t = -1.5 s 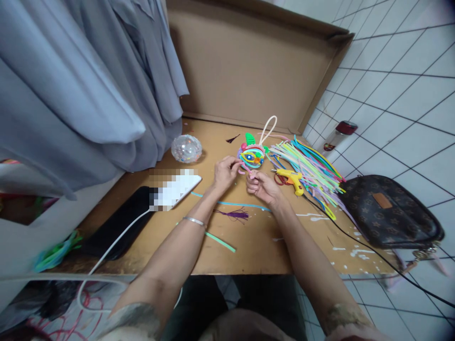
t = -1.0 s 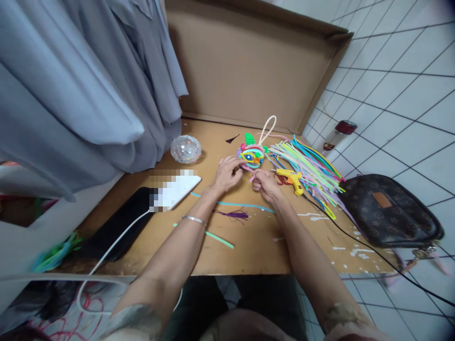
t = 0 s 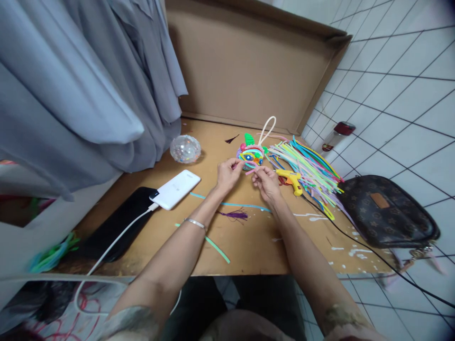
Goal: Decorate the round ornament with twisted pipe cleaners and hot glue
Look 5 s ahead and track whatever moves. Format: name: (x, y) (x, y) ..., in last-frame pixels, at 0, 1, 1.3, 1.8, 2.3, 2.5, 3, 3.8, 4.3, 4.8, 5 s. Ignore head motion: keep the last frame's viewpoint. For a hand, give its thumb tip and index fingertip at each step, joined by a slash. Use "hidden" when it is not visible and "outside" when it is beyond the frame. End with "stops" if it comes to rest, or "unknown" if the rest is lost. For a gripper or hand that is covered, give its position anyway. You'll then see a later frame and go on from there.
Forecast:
left hand: (244, 162)/(244, 168) (251, 171)/(252, 173) (247, 166)/(246, 168) (248, 166)/(246, 168) (246, 169)/(248, 168) (243, 168)/(246, 170) (245, 164)/(238, 172) (243, 165)/(239, 173) (247, 168)/(245, 175) (249, 168)/(250, 173) (250, 169)/(250, 173)
right hand: (252, 168)/(256, 173) (253, 167)/(256, 171) (252, 169)/(254, 166) (249, 169)/(249, 167) (251, 171)/(250, 168) (250, 171)/(250, 168) (251, 171)/(250, 167) (250, 170)/(252, 176) (250, 169)/(252, 172) (255, 167)/(252, 168) (255, 166)/(254, 167)

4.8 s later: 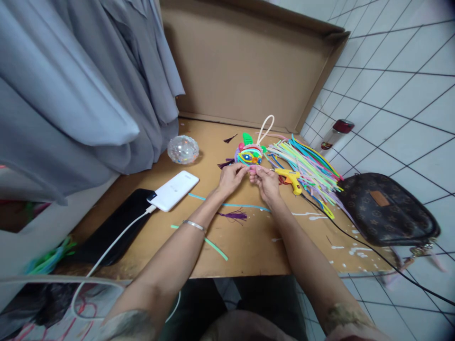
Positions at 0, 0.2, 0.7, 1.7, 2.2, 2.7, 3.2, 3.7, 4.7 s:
pink pipe cleaner: (251, 170) (251, 169) (249, 169) (246, 155) stops
left hand: (248, 168)/(249, 172) (249, 168)/(249, 172) (245, 167)/(242, 172) (244, 154)/(242, 159) (243, 155)/(240, 161) stops
right hand: (253, 166)/(251, 167) (254, 165)/(252, 167) (251, 168)/(255, 169) (253, 153)/(255, 155) (251, 154)/(252, 156) (252, 161)/(257, 152) (251, 159)/(249, 156) (251, 159)/(249, 157) (251, 161)/(249, 162)

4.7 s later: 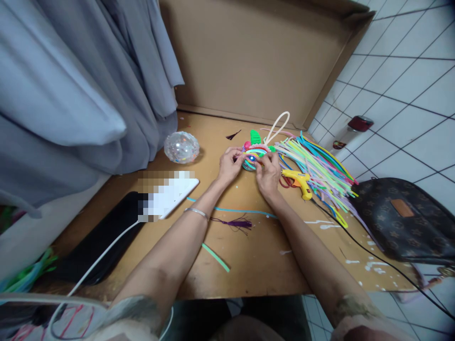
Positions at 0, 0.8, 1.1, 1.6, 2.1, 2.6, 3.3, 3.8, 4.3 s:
pink pipe cleaner: (250, 156) (249, 155) (250, 155) (253, 156) (254, 156) (254, 156) (253, 157) (251, 156) (235, 151)
left hand: (245, 155)/(243, 159) (246, 155)/(243, 161) (245, 155)/(243, 164) (245, 155)/(242, 164) (246, 154)/(244, 162) (244, 155)/(242, 163) (243, 155)/(241, 164) (242, 153)/(239, 162) (234, 150)/(234, 158)
right hand: (256, 162)/(254, 163) (262, 161)/(269, 149) (258, 162)/(265, 149) (262, 162)/(268, 151) (263, 162)/(269, 151) (260, 158)/(264, 152) (259, 160)/(267, 154) (260, 159)/(267, 152) (259, 148)/(265, 135)

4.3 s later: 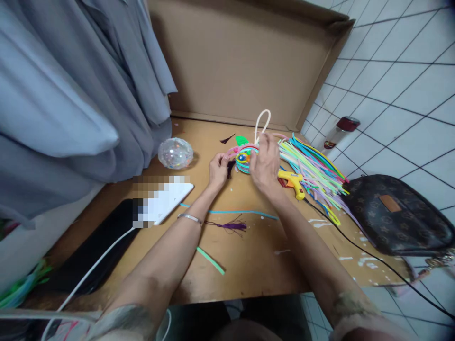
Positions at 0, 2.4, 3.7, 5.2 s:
pink pipe cleaner: (228, 154) (208, 152) stops
left hand: (227, 153)/(227, 161) (234, 129)/(239, 149) (239, 149)/(240, 153) (248, 161)/(237, 157)
right hand: (251, 151)/(256, 138) (256, 152)/(257, 145) (252, 154)/(260, 141) (261, 155)/(263, 147)

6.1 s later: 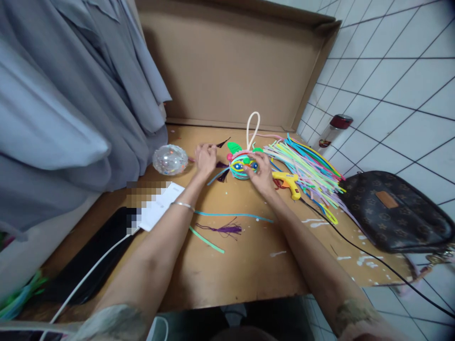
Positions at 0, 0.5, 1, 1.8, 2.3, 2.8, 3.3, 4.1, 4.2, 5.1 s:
pink pipe cleaner: (199, 156) (208, 150) (216, 154) (226, 164) (232, 163) (226, 162) (226, 162) (230, 160) (229, 160) (224, 158)
long blue pipe cleaner: (225, 214) (225, 214) (225, 214) (225, 214) (223, 214) (287, 198) (263, 179) hidden hidden hidden
left hand: (217, 146)/(215, 151) (214, 157)/(214, 151) (217, 159)/(219, 161) (237, 163)/(229, 151) (239, 165)/(237, 155) (236, 164)/(232, 156) (235, 164)/(232, 157) (239, 163)/(236, 152) (239, 162)/(235, 151) (233, 160)/(229, 152)
right hand: (243, 166)/(245, 157) (242, 165)/(246, 154) (242, 165)/(243, 158) (243, 166)/(242, 156) (249, 210)/(249, 205) (315, 217)/(314, 225) (273, 189)/(268, 185) (258, 173)/(256, 160) stops

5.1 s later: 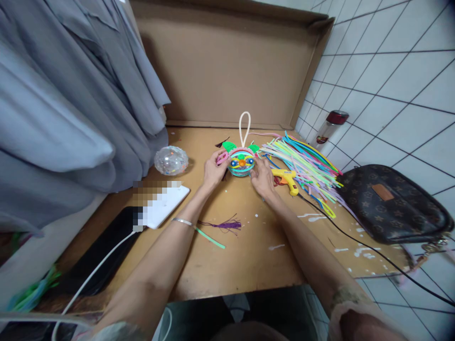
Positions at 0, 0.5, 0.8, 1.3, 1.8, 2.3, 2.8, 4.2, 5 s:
pink pipe cleaner: (222, 157) (226, 166) (227, 166) (227, 165) (227, 164) (232, 180) (238, 177) (236, 184) (237, 184)
left hand: (231, 158)/(227, 151) (235, 168)/(229, 156) (236, 169)/(229, 156) (235, 168)/(229, 155) (235, 165)/(229, 151) (237, 183)/(235, 165) (230, 175)/(231, 179) (236, 177)/(231, 184) (237, 179)/(234, 187)
right hand: (253, 171)/(250, 158) (251, 174)/(249, 161) (250, 173)/(248, 158) (248, 172)/(248, 156) (258, 171)/(255, 158) (238, 176)/(238, 180) (241, 172)/(247, 180) (238, 180)/(244, 180) (234, 181)/(240, 184)

